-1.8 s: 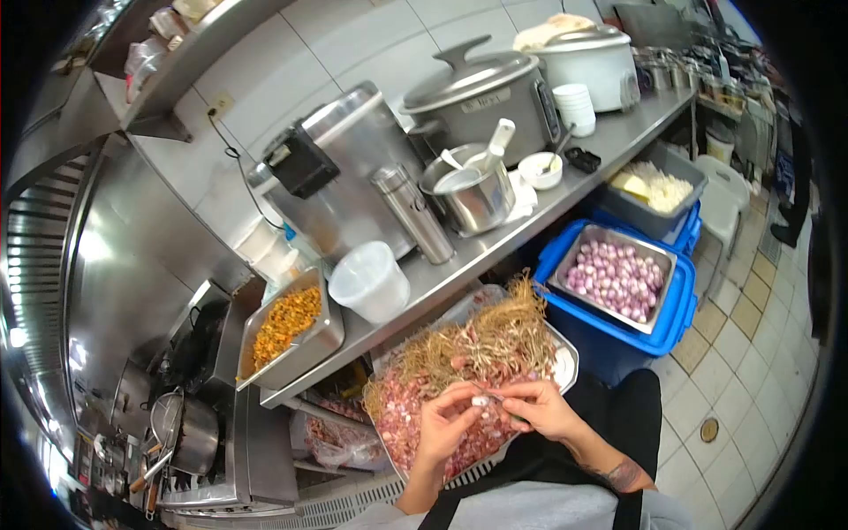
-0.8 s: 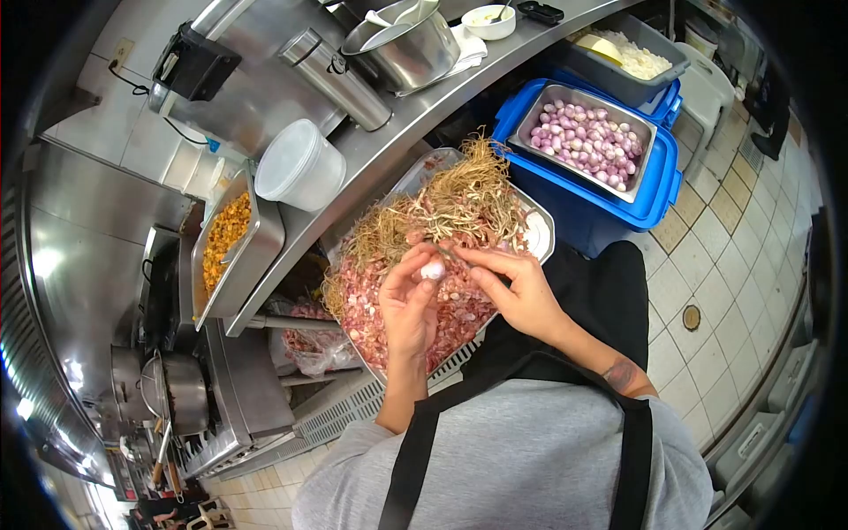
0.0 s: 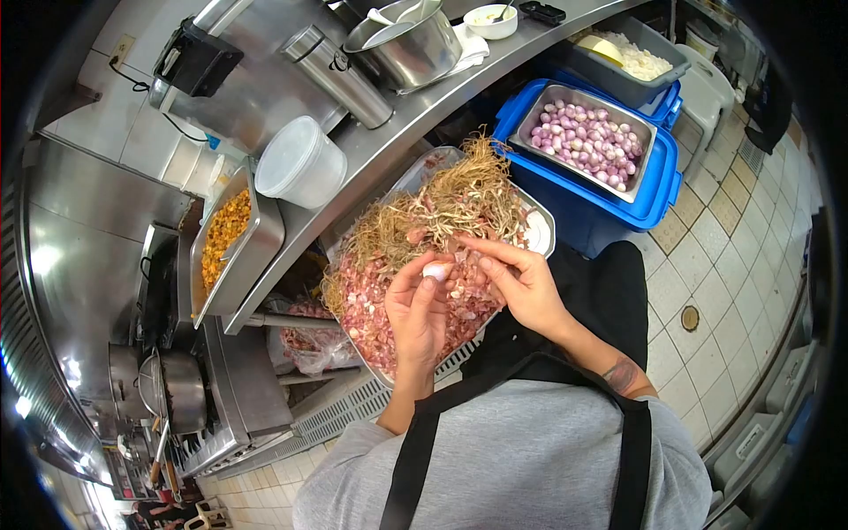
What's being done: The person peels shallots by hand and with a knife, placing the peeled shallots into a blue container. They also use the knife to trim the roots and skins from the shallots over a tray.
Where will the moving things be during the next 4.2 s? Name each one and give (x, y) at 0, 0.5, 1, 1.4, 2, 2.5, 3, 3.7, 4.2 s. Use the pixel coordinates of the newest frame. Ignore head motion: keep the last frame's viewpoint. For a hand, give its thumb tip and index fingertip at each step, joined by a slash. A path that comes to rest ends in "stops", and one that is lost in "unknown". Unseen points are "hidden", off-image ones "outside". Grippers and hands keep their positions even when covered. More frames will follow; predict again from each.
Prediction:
green-handled paring knife: (466, 252) (464, 293) (456, 295) (458, 292) (459, 291) (484, 273) (467, 307) (476, 289) (465, 302)
small shallot: (436, 272) (428, 280) (424, 288) (427, 284) (430, 288) (432, 296) (427, 296) (436, 297) (430, 290)
left hand: (433, 278)/(428, 253) (425, 284)/(426, 274) (424, 295)/(424, 287) (410, 293)/(430, 282) (422, 289)/(432, 286) (433, 301)/(430, 291) (427, 316)/(420, 297) (433, 307)/(434, 290) (430, 298)/(429, 284)
right hand: (483, 266)/(467, 245) (467, 299)/(450, 267) (458, 304)/(442, 278) (469, 304)/(447, 280) (470, 297)/(452, 279) (481, 267)/(465, 256) (466, 315)/(448, 290) (477, 286)/(454, 271) (467, 310)/(449, 280)

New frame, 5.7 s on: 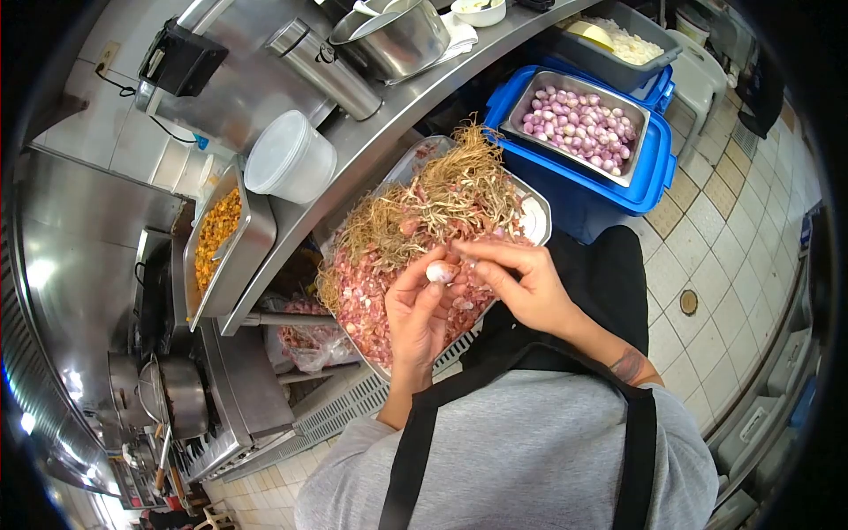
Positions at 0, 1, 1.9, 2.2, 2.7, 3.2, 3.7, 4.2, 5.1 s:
green-handled paring knife: (470, 261) (472, 263) (483, 268) (489, 256) (492, 246) (499, 242) stops
small shallot: (440, 272) (445, 272) (457, 266) (448, 264) (428, 256) hidden hidden hidden hidden
left hand: (437, 283)/(435, 249) (446, 286)/(437, 248) (464, 278)/(450, 251) (453, 276)/(436, 250) (418, 264)/(416, 250) (564, 125)/(545, 86) (427, 234)/(425, 229) (415, 238)/(412, 227) (430, 246)/(420, 224)
right hand: (482, 266)/(464, 240) (478, 270)/(461, 252) (486, 258)/(462, 255) (492, 250)/(471, 237) (489, 255)/(476, 228) (502, 259)/(493, 251) (508, 244)/(495, 226) (504, 247)/(495, 233) (507, 242)/(498, 243)

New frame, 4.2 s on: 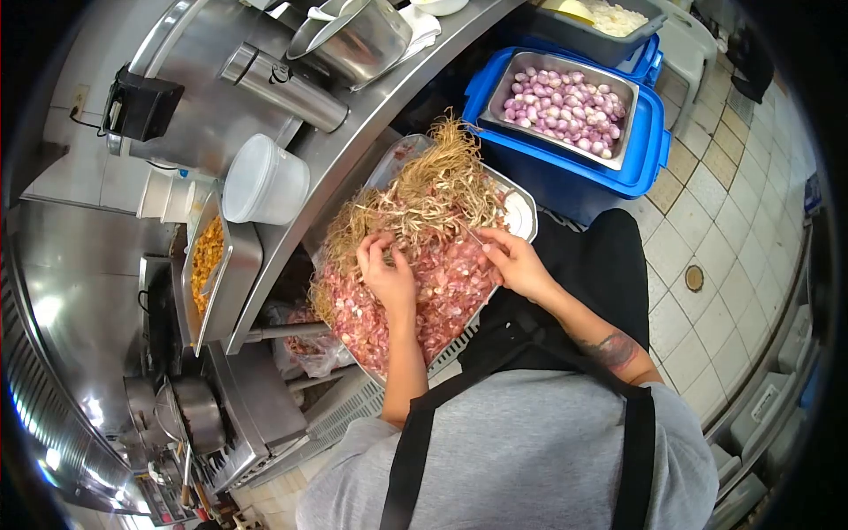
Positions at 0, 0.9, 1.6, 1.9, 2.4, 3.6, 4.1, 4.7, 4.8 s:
green-handled paring knife: (486, 248) (487, 246) (461, 268) (408, 293) (409, 286) (441, 256) (424, 288) stops
small shallot: hidden hidden (361, 283) (377, 293) (378, 292) (405, 282) (401, 292) stops
left hand: (394, 250)/(389, 239) (414, 253)/(401, 231) (376, 274)/(362, 269) (386, 286)/(377, 281) (392, 284)/(375, 278) (403, 291)/(400, 264) (410, 295)/(391, 270) (414, 294)/(397, 285) (413, 295)/(397, 286)
right hand: (486, 250)/(476, 236) (488, 246)/(481, 246) (457, 269)/(450, 266) (403, 291)/(397, 282) (402, 283)/(399, 275) (432, 249)/(427, 235) (427, 297)/(409, 270) (431, 295)/(418, 273) (432, 295)/(420, 275)

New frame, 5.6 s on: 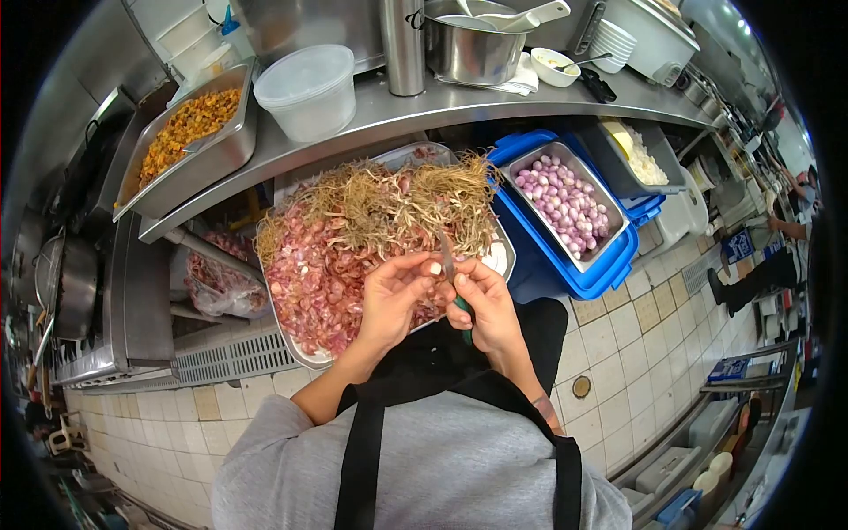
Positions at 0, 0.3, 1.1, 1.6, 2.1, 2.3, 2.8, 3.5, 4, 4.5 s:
green-handled paring knife: (454, 285) (446, 292) (443, 288) (446, 288) (439, 296) (438, 296) (465, 281) (440, 296) (458, 277) (437, 294)
small shallot: (431, 268) (427, 269) (418, 272) (421, 275) (412, 278) (410, 280) (424, 283) (414, 281) (419, 279) (410, 278)
left hand: (429, 280)/(427, 255) (427, 278)/(428, 251) (418, 284)/(413, 256) (424, 290)/(420, 258) (418, 288)/(417, 259) (418, 292)/(419, 263) (422, 298)/(422, 257) (418, 292)/(413, 270) (420, 293)/(420, 263) (418, 292)/(416, 258)
right hand: (459, 277)/(452, 272) (449, 281)/(442, 273) (443, 299)/(440, 259) (451, 290)/(439, 267) (440, 305)/(433, 271) (440, 304)/(432, 273) (466, 273)/(459, 249) (441, 306)/(432, 279) (463, 276)/(455, 254) (435, 306)/(429, 273)

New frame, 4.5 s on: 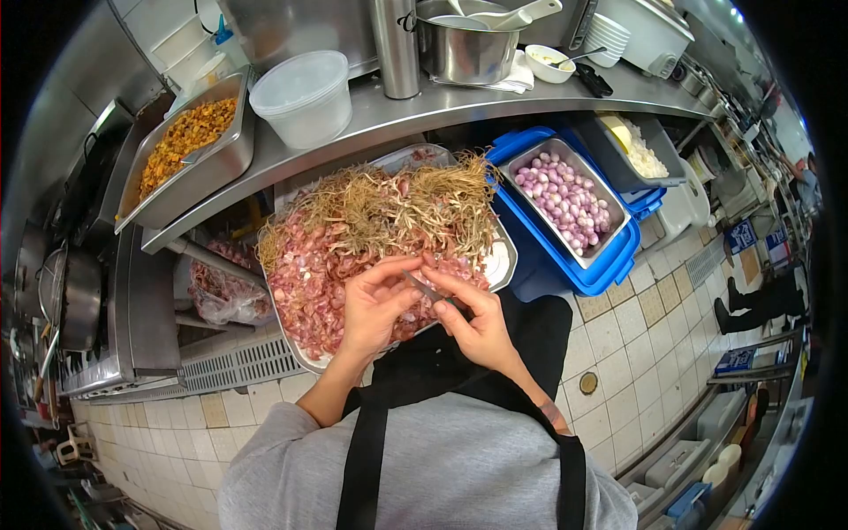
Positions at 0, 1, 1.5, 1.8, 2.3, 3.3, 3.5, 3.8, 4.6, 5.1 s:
green-handled paring knife: (439, 297) (435, 295) (466, 278) (438, 299) (440, 297) (445, 288) (442, 295) (442, 295) (439, 294) (455, 285)
right hand: (437, 308)/(429, 276) (438, 302)/(425, 283) (466, 275)/(458, 252) (440, 309)/(433, 276) (444, 306)/(436, 279) (448, 300)/(443, 271) (440, 307)/(436, 276) (440, 306)/(437, 276) (444, 306)/(437, 282) (461, 290)/(454, 266)

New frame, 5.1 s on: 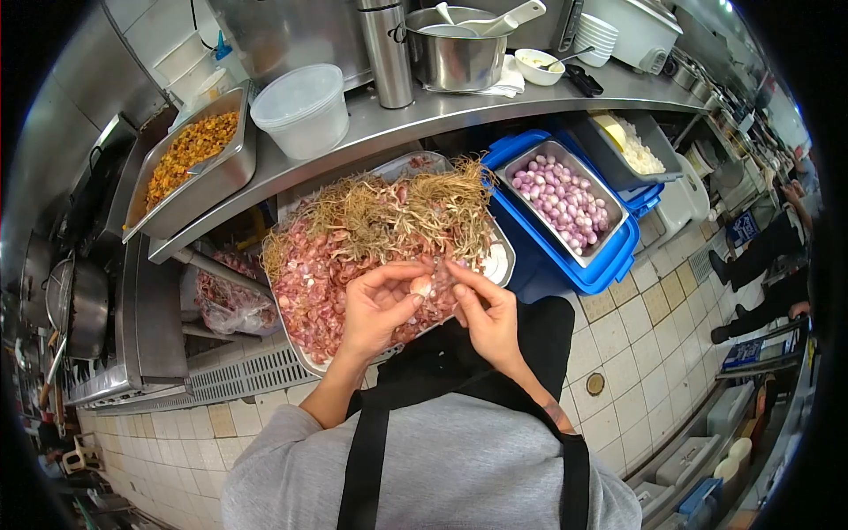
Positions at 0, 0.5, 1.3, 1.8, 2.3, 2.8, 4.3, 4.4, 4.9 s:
green-handled paring knife: (450, 284) (446, 288) (445, 289) (435, 298) (451, 294) (438, 301) (450, 286) (441, 298) (448, 297)
left hand: (421, 299)/(420, 268) (422, 298)/(420, 268) (399, 276)/(415, 257) (415, 292)/(414, 261) (424, 300)/(424, 265) (417, 291)/(416, 262) (415, 288)/(408, 259) (420, 293)/(413, 265) (422, 295)/(418, 264)
right hand: (457, 288)/(449, 266) (446, 301)/(436, 271) (444, 300)/(438, 270) (436, 309)/(429, 284) (459, 293)/(443, 278) (445, 311)/(434, 284) (453, 297)/(450, 267) (445, 307)/(442, 273) (446, 316)/(435, 287)

